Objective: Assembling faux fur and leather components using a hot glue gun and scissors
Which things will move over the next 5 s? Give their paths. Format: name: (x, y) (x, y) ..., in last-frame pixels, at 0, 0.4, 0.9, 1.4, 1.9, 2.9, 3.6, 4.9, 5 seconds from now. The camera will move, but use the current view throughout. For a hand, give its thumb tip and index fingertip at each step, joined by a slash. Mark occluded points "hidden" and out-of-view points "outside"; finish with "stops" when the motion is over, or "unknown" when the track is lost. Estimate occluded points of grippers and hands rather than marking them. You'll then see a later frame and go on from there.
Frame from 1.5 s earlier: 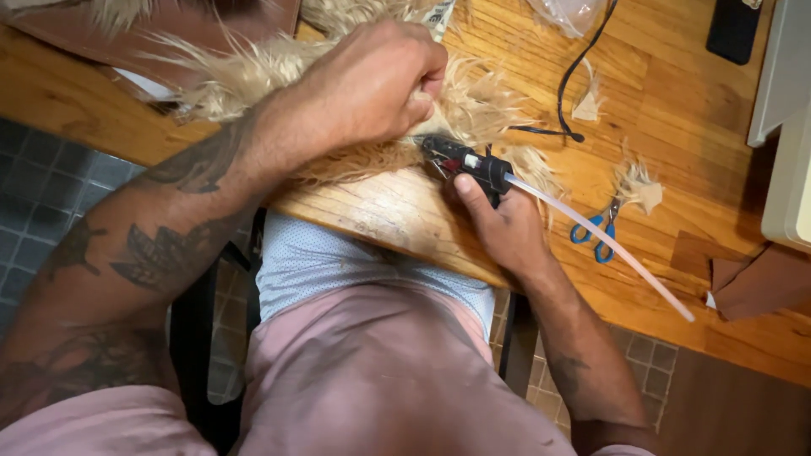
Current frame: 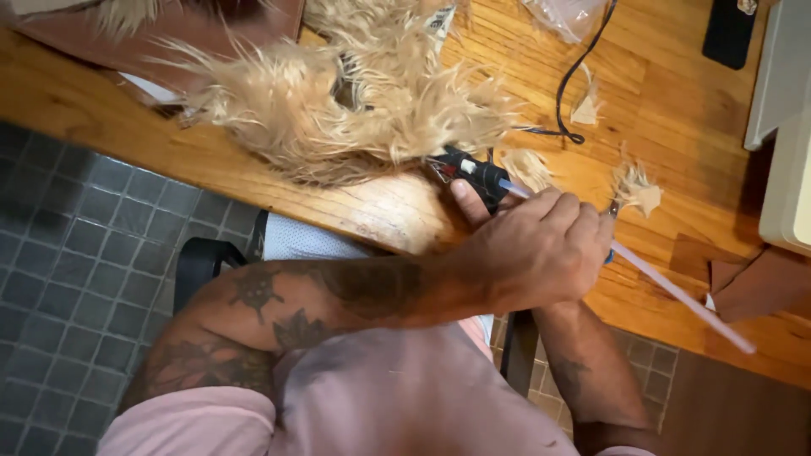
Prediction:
black hot glue gun with glue stick: (471, 171) (477, 177) (474, 182) (462, 174) (457, 171) (447, 168) (443, 164) (455, 142) (459, 144)
large beige faux fur piece: (352, 110) (352, 110) (352, 110) (351, 113) (345, 112) (341, 109) (336, 106) (350, 102) (353, 101)
left hand: (591, 223)/(585, 224) (588, 223)/(577, 221) (447, 171)/(448, 143) (408, 121)/(401, 107) (411, 120)/(405, 100) (415, 117)/(400, 105) (416, 102)/(408, 97) (406, 73)/(386, 50) (406, 71)/(383, 52)
right hand: (525, 171)/(568, 189) (498, 177)/(519, 194) (461, 194)/(468, 207) (457, 193)/(464, 204) (452, 191)/(453, 192) (442, 189)/(459, 204) (437, 186)/(464, 217) (450, 159)/(472, 196) (452, 162)/(472, 198)

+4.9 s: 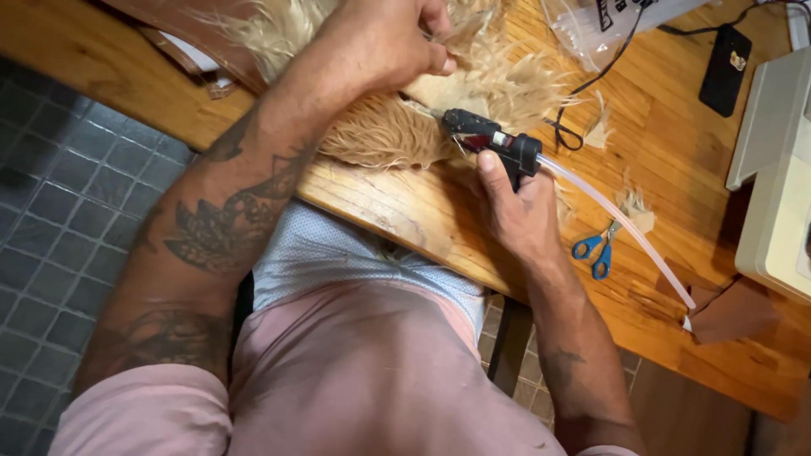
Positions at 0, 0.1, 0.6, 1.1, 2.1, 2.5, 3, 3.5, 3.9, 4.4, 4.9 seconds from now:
black hot glue gun with glue stick: (495, 141) (499, 143) (501, 143) (520, 146) (516, 156) (511, 166) (511, 167) (515, 161) (515, 156) (517, 158) (508, 162)
right hand: (489, 157)/(503, 194) (491, 159)/(503, 197) (494, 161)/(516, 205) (513, 163)/(532, 207) (504, 174)/(534, 229) (500, 180)/(503, 201) (502, 183)/(504, 214) (506, 176)/(501, 186) (506, 171)/(502, 188) (509, 175)/(505, 179) (497, 180)/(503, 210)

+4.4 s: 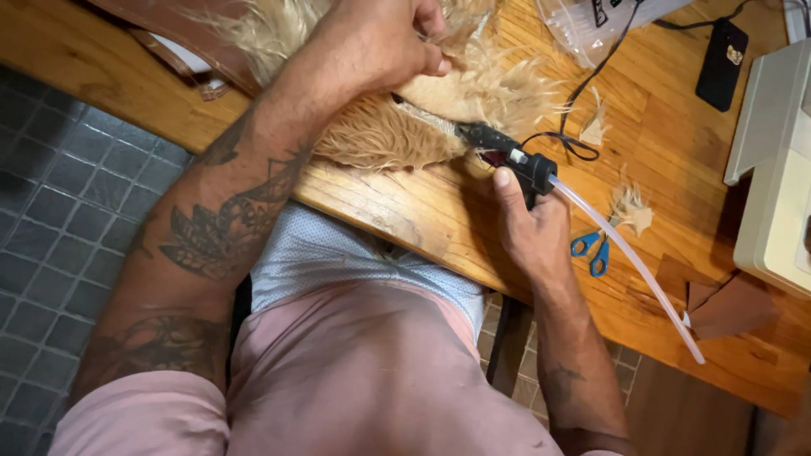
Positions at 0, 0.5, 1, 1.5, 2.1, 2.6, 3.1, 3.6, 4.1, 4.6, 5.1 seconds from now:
black hot glue gun with glue stick: (512, 156) (503, 160) (499, 160) (499, 163) (498, 163) (494, 157) (487, 157) (481, 163) (479, 164) (490, 178) (490, 176)
left hand: (448, 69)/(430, 50) (445, 72)/(429, 52) (443, 72)/(428, 55) (443, 72)/(425, 56) (444, 74)/(427, 57) (443, 74)/(430, 59) (446, 80)/(437, 55) (454, 113)/(461, 72) (612, 261)/(634, 238) (577, 241)/(571, 239) (577, 239)/(572, 236)
right hand: (504, 173)/(500, 178) (492, 179)/(499, 209) (492, 180)/(500, 213) (491, 182)/(493, 205) (492, 178)/(489, 187) (486, 176)/(493, 177) (476, 176)/(515, 234) (474, 178)/(482, 201) (465, 178)/(477, 203) (467, 173)/(477, 196) (482, 182)/(490, 203)

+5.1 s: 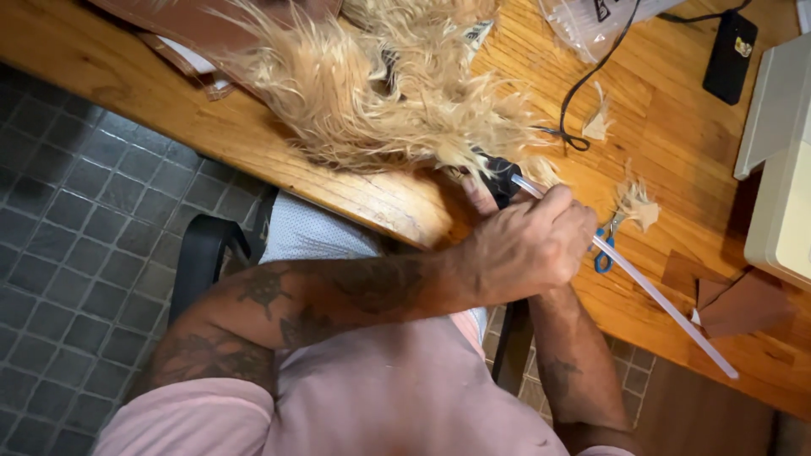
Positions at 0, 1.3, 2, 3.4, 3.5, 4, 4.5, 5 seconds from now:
black hot glue gun with glue stick: (494, 175) (503, 168) (494, 165) (490, 196) (504, 212) (545, 239) (549, 254) (552, 252)
large beige faux fur piece: (389, 101) (391, 94) (391, 98) (394, 99) (395, 98) (409, 107) stops
left hand: (580, 235)/(575, 233) (441, 170)/(444, 129) (443, 90)/(409, 89) (443, 86)/(424, 85) (453, 87)/(442, 79) (609, 395)/(640, 396) (598, 381)/(572, 379) (594, 366)/(574, 369)
right hand: (488, 182)/(496, 202) (484, 180)/(511, 219) (485, 180)/(505, 222) (482, 206)/(499, 222) (493, 219)/(507, 223) (521, 245)/(527, 227) (527, 261)/(535, 250) (531, 254)/(537, 240)

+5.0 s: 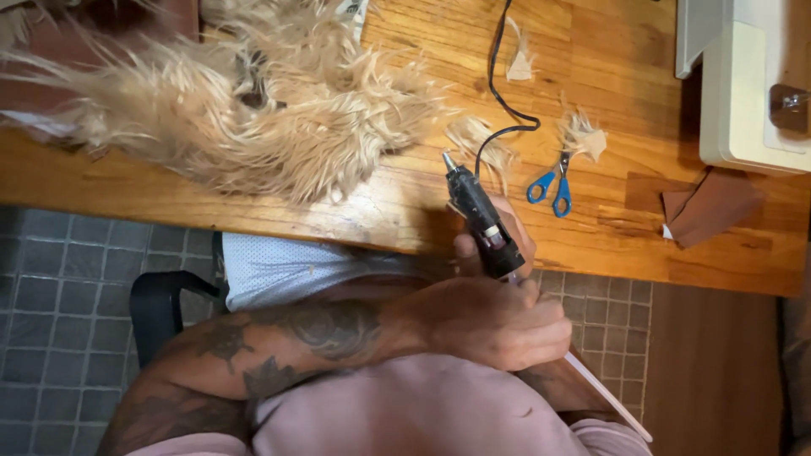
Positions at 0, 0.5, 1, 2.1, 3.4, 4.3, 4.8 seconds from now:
black hot glue gun with glue stick: (483, 222) (500, 208) (482, 214) (419, 148) (394, 151) (377, 149) (405, 151)
left hand: (551, 327)/(535, 333) (472, 293)/(476, 279) (353, 193)/(379, 161) (336, 63)/(331, 60) (328, 60)/(325, 60) (334, 56)/(324, 52) (330, 55)/(328, 57)
right hand: (457, 233)/(466, 213) (477, 221)/(475, 217) (466, 231)/(463, 205) (411, 169)/(415, 170) (386, 172)/(410, 203) (372, 171)/(406, 208) (397, 171)/(410, 199)

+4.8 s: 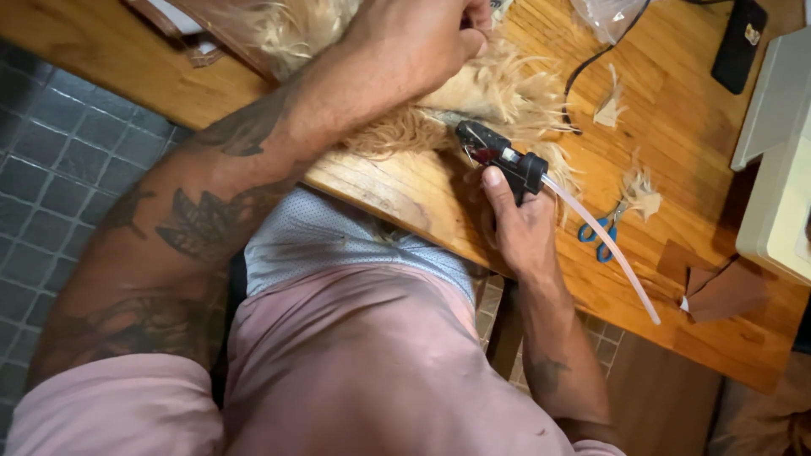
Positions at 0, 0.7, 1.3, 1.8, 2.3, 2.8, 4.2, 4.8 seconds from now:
black hot glue gun with glue stick: (503, 156) (508, 158) (505, 159) (501, 159) (498, 159) (497, 160) (532, 169) (494, 145)
left hand: (472, 43)/(470, 44) (469, 43)/(468, 43) (479, 52)/(476, 46) (551, 121)/(569, 120) (582, 218)/(575, 217) (581, 215)/(576, 202) (514, 151)/(541, 113) (470, 76)/(452, 84)
right hand: (491, 173)/(489, 202) (494, 173)/(499, 212) (491, 175)/(502, 223) (488, 179)/(517, 226) (492, 180)/(515, 216) (497, 196)/(509, 212) (501, 188)/(498, 187) (485, 162)/(483, 157)

